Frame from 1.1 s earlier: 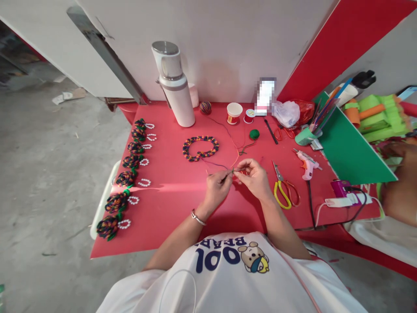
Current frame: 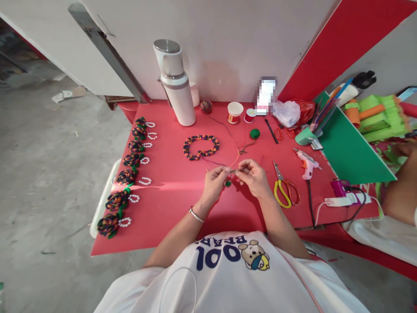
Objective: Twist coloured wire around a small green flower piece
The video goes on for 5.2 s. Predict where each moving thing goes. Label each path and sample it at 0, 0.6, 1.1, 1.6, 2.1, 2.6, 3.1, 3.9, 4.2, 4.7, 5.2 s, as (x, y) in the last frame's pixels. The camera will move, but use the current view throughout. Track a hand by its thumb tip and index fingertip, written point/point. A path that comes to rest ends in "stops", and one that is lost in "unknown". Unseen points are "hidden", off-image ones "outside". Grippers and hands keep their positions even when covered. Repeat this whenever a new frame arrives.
left hand: (232, 168)/(231, 174) (228, 165)/(227, 170) (229, 166)/(227, 172) (225, 162)/(226, 169) (235, 171)/(231, 176) (231, 167)/(228, 173) stops
right hand: (234, 172)/(240, 166) (231, 174)/(235, 167) (231, 169)/(229, 173) (231, 171)/(231, 175) (236, 169)/(236, 173) (240, 167)/(240, 165) (234, 171)/(238, 165) (231, 174)/(235, 167) (233, 172)/(235, 167) (234, 170)/(234, 173) (232, 172)/(232, 172)

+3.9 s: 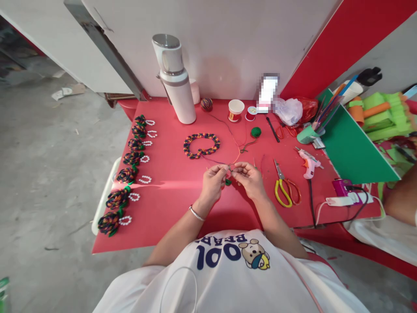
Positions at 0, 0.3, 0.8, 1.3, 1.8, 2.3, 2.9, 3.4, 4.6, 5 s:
left hand: (230, 165)/(228, 170) (229, 165)/(228, 169) (231, 167)/(230, 170) (230, 166)/(229, 170) (232, 167)/(231, 171) (233, 169)/(233, 172) (233, 169)/(232, 172) (231, 167)/(231, 171) (236, 171)/(235, 174) (236, 172)/(234, 175)
right hand: (232, 172)/(236, 166) (234, 171)/(235, 166) (235, 169)/(235, 172) (232, 171)/(233, 170) (233, 171)/(238, 167) (235, 171)/(240, 167) (234, 167)/(232, 168) (234, 167)/(231, 164) (232, 167)/(231, 167) (239, 165)/(236, 165)

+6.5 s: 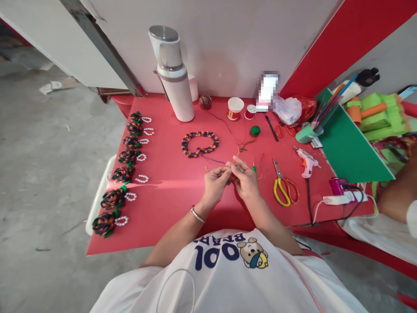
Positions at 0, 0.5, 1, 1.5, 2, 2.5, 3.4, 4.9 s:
small green flower piece with coloured wire: (229, 181) (231, 175) (232, 175) (233, 175) (234, 175) (235, 175) (234, 174) (231, 177)
left hand: (232, 169)/(232, 170) (231, 171)/(234, 170) (234, 170)/(234, 177) (237, 172)/(232, 176) (235, 170)/(233, 179) (236, 171)/(234, 179) (238, 174)/(236, 175) (233, 170)/(234, 173)
right hand: (231, 166)/(233, 157) (233, 166)/(237, 157) (236, 166)/(239, 158) (236, 165)/(240, 158) (238, 166)/(241, 159) (238, 166)/(243, 163) (242, 164)/(243, 155) (240, 167)/(241, 152)

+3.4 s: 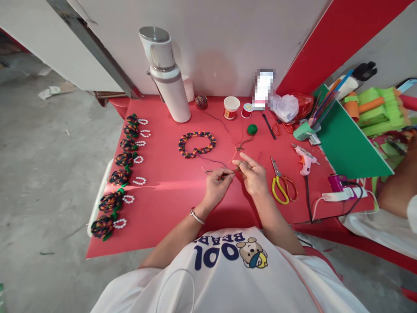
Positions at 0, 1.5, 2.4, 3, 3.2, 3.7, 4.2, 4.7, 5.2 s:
small green flower piece with coloured wire: (231, 174) (228, 177) (230, 175) (232, 176) (232, 176) (231, 176) (232, 180) (234, 180) (228, 182)
left hand: (234, 173)/(233, 175) (229, 170)/(231, 173) (231, 172)/(235, 171) (237, 175)/(238, 176) (236, 174)/(237, 177) (235, 175)/(233, 178) (238, 180)/(240, 182) (239, 179)/(240, 182) (233, 169)/(231, 173)
right hand: (238, 164)/(240, 154) (236, 167)/(238, 152) (235, 171)/(242, 150) (237, 169)/(236, 162) (237, 169)/(234, 170) (235, 172)/(233, 176) (241, 175)/(244, 186) (240, 172)/(246, 187) (244, 161)/(244, 162)

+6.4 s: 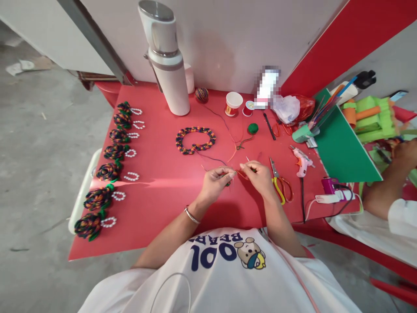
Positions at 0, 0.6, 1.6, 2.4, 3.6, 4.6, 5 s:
scissors with yellow and red handles: (280, 183) (280, 183) (280, 183) (273, 201) (257, 203) (256, 200) (255, 199)
right hand: (242, 162)/(244, 171) (247, 160)/(248, 175) (258, 177)/(258, 172) (263, 197)/(270, 174) (248, 200)/(250, 183) (248, 198)/(250, 178) (248, 198)/(249, 179)

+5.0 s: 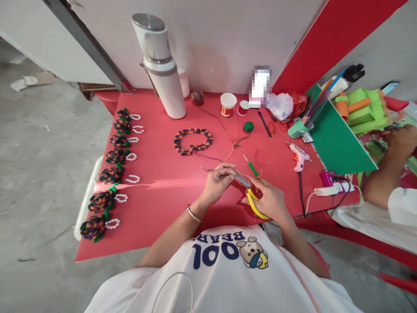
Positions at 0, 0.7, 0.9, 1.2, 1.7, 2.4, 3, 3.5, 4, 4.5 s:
scissors with yellow and red handles: (253, 194) (254, 194) (268, 184) (277, 183) (255, 192) (255, 190) (256, 190) (258, 189) (278, 172) (279, 175)
left hand: (237, 175)/(236, 177) (237, 174)/(236, 178) (237, 174)/(235, 178) (237, 173)/(235, 177) (237, 177)/(234, 178) (237, 177)/(236, 178) (238, 177)/(236, 178) (238, 175)/(236, 178) (234, 171)/(233, 173) (229, 166)/(226, 171)
right hand: (246, 194)/(247, 175) (246, 192)/(250, 178) (259, 183)/(270, 172) (270, 183)/(279, 171) (245, 199)/(245, 177) (244, 198)/(245, 176) (245, 196)/(246, 176) (248, 189)/(251, 173) (270, 175)/(267, 172) (232, 182)/(234, 183)

